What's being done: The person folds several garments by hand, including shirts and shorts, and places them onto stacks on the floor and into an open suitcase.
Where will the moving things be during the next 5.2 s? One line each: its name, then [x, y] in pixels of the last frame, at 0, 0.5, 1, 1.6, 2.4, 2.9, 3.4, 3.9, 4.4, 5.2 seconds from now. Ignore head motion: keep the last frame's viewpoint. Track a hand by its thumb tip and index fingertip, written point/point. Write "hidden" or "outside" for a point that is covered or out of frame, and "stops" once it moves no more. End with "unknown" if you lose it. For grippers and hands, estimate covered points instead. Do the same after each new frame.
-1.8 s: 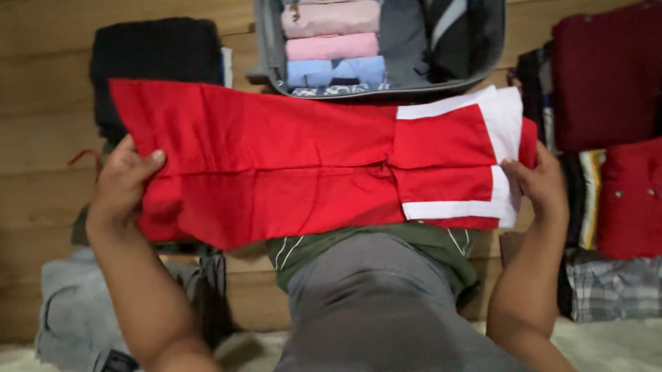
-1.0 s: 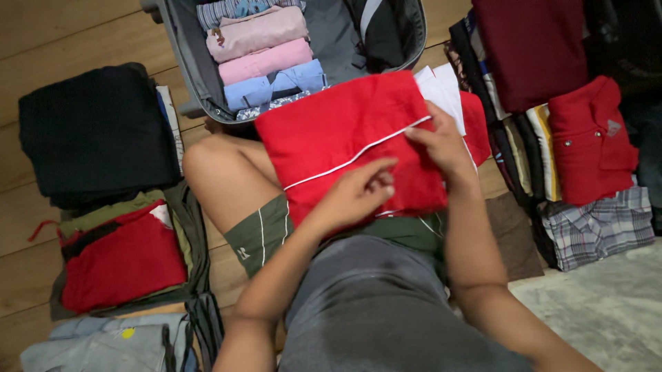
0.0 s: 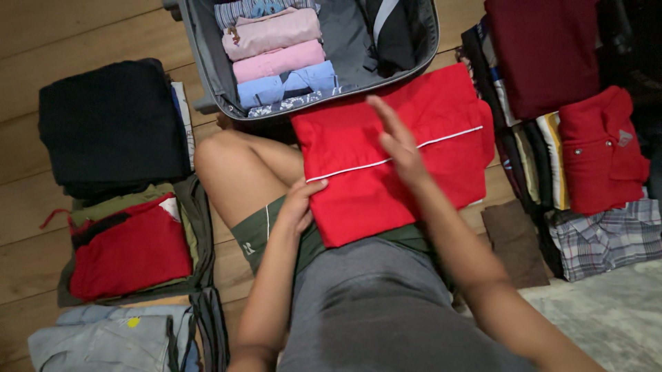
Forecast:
red shirt with white trim: [393, 155] [397, 152] [418, 140] [431, 134] [432, 132] [445, 177] [432, 182] [430, 184] [595, 229] [564, 248]
left hand: [325, 182]/[329, 167] [344, 194]/[331, 154] [451, 170]/[407, 122] [456, 215]/[465, 188] [422, 160]/[424, 156] [393, 152]/[381, 129] [392, 152]/[381, 132] [397, 163]/[400, 149] [534, 245]/[548, 219] [549, 265]/[539, 267]
right hand: [383, 135]/[376, 102] [361, 128]/[353, 108] [464, 115]/[429, 114] [460, 127]/[472, 94] [439, 189]/[435, 141] [471, 168]/[449, 141] [488, 216]/[480, 188] [496, 198]/[499, 178] outside [644, 237]/[651, 229]

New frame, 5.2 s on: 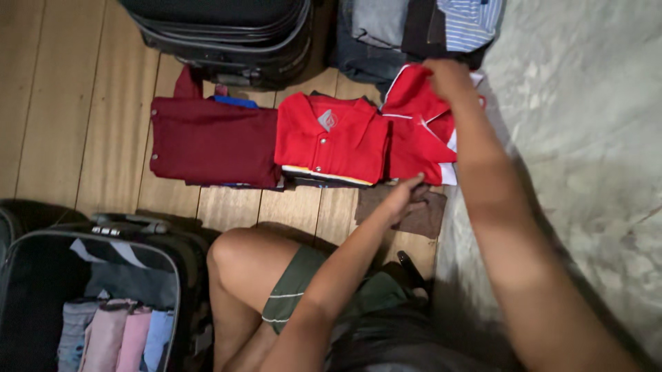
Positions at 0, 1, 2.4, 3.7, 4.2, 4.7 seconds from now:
red shirt with white trim: [424, 126] [417, 117] [405, 132] stops
black shirt with pale stripes: [119, 253] [119, 253] [108, 244] outside outside [255, 304]
left hand: [421, 176]/[424, 174] [326, 223]/[325, 210] [133, 230]/[136, 247] outside outside outside/[219, 360]
right hand: [429, 78]/[424, 67] [378, 106]/[397, 83] [153, 312]/[150, 305] outside/[147, 363] [197, 336]/[164, 323] [310, 217]/[295, 200]

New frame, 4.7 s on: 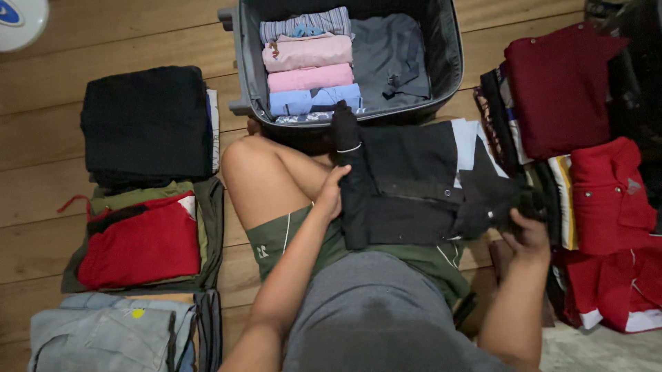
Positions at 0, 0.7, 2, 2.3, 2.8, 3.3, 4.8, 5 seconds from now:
black shirt with pale stripes: [419, 184] [404, 180] [354, 186] [333, 178] [332, 181] [331, 180] [383, 184] [397, 176]
left hand: [348, 168]/[356, 165] [356, 179]/[335, 144] [284, 184]/[250, 165] [213, 182]/[193, 161] [198, 156]/[201, 156] [202, 163]/[193, 153] [330, 200]/[303, 123] [399, 213]/[377, 142]
right hand: [515, 212]/[515, 193] [414, 166]/[430, 136] [415, 168]/[427, 138] [414, 165]/[428, 134] [412, 165]/[425, 135] [412, 165]/[426, 134] [379, 172]/[341, 158] [395, 174]/[384, 153]

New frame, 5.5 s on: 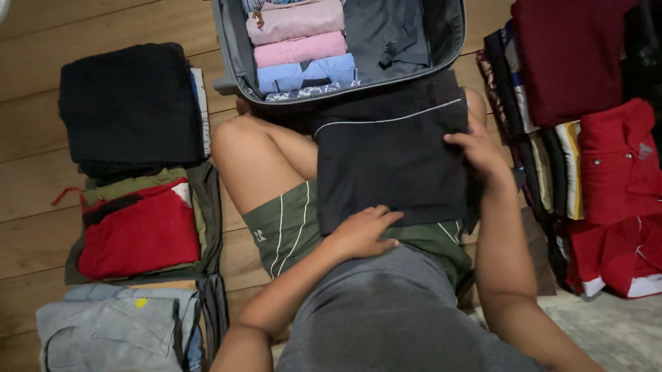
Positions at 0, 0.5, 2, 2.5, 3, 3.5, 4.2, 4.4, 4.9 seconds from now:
black shirt with pale stripes: [393, 160] [394, 159] [397, 159] [397, 158] [397, 161] [378, 178] [426, 159] stops
left hand: [396, 247]/[401, 212] [329, 225]/[342, 209] [307, 118]/[305, 110] [321, 128]/[301, 110] [341, 190]/[331, 166] [319, 196]/[321, 165] [462, 228]/[473, 199] [383, 152]/[381, 141] [357, 128]/[358, 124]
right hand: [447, 138]/[453, 99] [450, 182]/[445, 138] [343, 237]/[321, 218] [336, 149]/[342, 120] [333, 153]/[342, 122] [323, 147]/[322, 127] [459, 161]/[459, 124] [459, 158]/[466, 116] [457, 157]/[459, 121]

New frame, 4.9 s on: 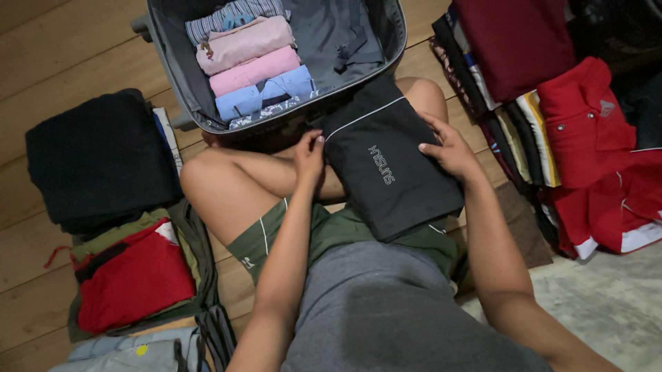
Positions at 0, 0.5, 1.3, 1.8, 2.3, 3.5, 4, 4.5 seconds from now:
black shirt with pale stripes: [391, 160] [390, 165] [393, 172] [423, 134] [461, 60] [439, 119] [434, 115] [515, 46]
left hand: [321, 137]/[322, 132] [331, 136]/[330, 131] [336, 143]/[345, 140] [377, 95]/[388, 89] [425, 43]/[436, 35] [379, 129]/[362, 114] [390, 119]/[388, 100] [464, 4]/outside
right hand: [421, 151]/[416, 114] [433, 160]/[443, 131] [426, 214]/[418, 217] [451, 176]/[443, 166] [519, 114]/[559, 89] [504, 166]/[513, 140] [484, 146]/[482, 138] [558, 95]/[572, 76]

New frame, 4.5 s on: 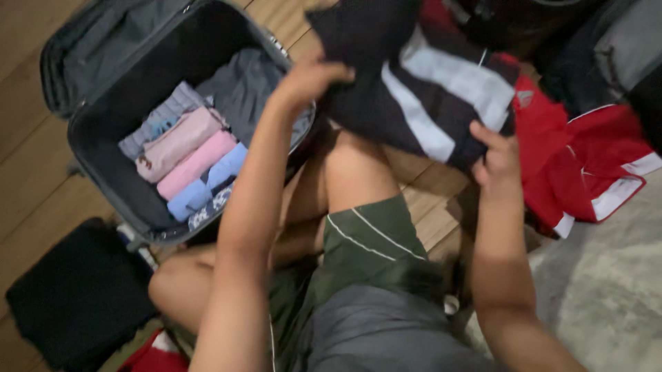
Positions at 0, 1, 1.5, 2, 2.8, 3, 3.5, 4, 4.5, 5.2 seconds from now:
black shirt with pale stripes: [419, 83] [417, 38] stops
light blue shirt: [208, 183] [208, 183] [208, 183] [215, 179] [177, 141] [175, 171] [226, 214] [238, 233] [270, 251] [304, 233]
left hand: [348, 75]/[352, 53] [359, 28]/outside [232, 162]/[225, 147] [225, 197]/[207, 174] [172, 183]/[160, 158] [156, 205]/[163, 170] [191, 237]/[206, 205] [158, 274]/[178, 241] [167, 301]/[193, 277] [267, 258]/[260, 230]
right hand: [472, 127]/[481, 100] [424, 70]/[470, 38] [408, 68]/[440, 42] [259, 157]/[262, 148] [259, 155]/[259, 147] [241, 157]/[235, 151] [240, 201]/[241, 156] [289, 196]/[279, 174] [319, 218]/[304, 187] [354, 196]/[337, 185]

